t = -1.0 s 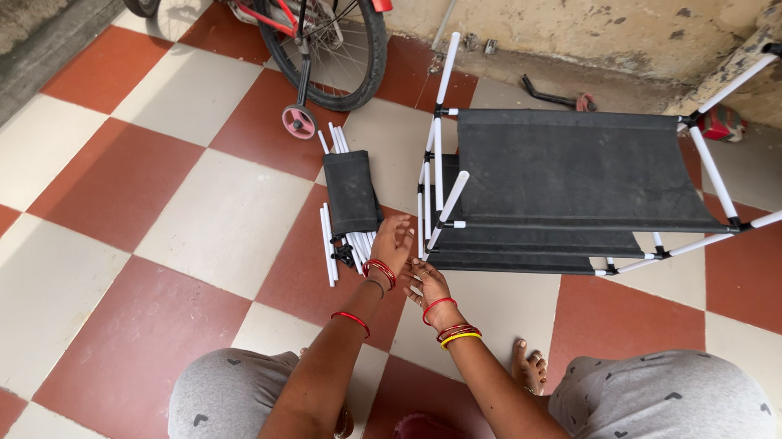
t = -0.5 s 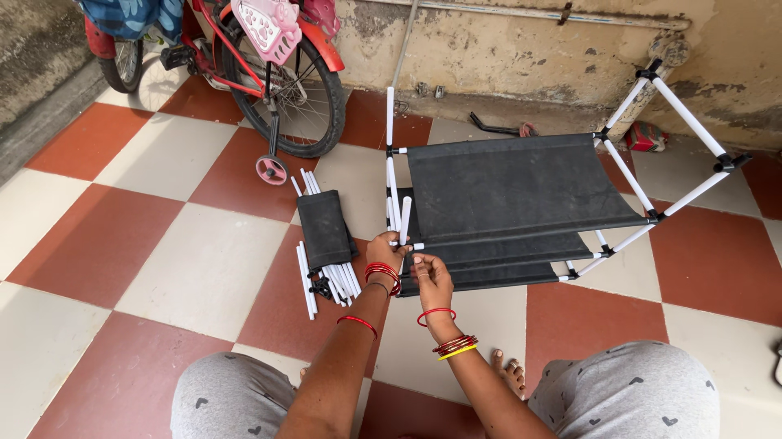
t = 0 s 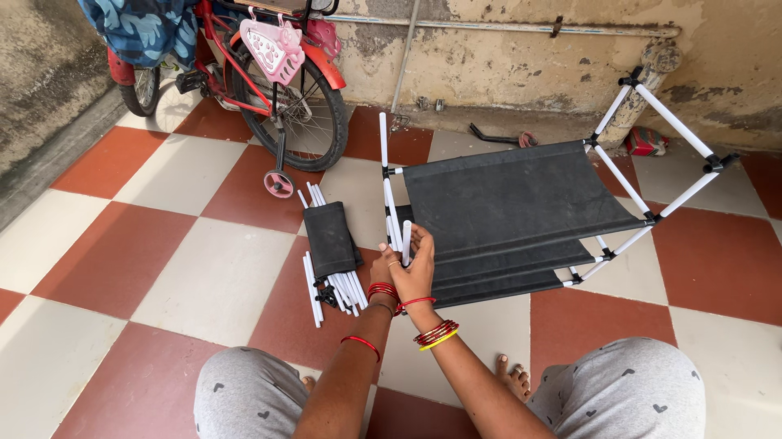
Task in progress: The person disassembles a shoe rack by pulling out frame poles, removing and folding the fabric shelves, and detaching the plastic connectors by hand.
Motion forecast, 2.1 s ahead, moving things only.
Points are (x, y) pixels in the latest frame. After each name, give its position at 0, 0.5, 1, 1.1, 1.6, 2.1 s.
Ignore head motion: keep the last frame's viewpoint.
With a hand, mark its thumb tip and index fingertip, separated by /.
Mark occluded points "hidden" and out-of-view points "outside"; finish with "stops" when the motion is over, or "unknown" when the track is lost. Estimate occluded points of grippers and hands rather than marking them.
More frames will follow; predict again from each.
left hand: (394, 250)/(396, 263) (406, 259)/(401, 260) (408, 274)/(405, 262) (409, 275)/(401, 261) (400, 255)/(397, 259) (407, 268)/(401, 255)
right hand: (379, 246)/(409, 227) (381, 219)/(393, 245) (381, 236)/(404, 251) (380, 229)/(394, 248) (384, 217)/(397, 241) (385, 232)/(396, 245)

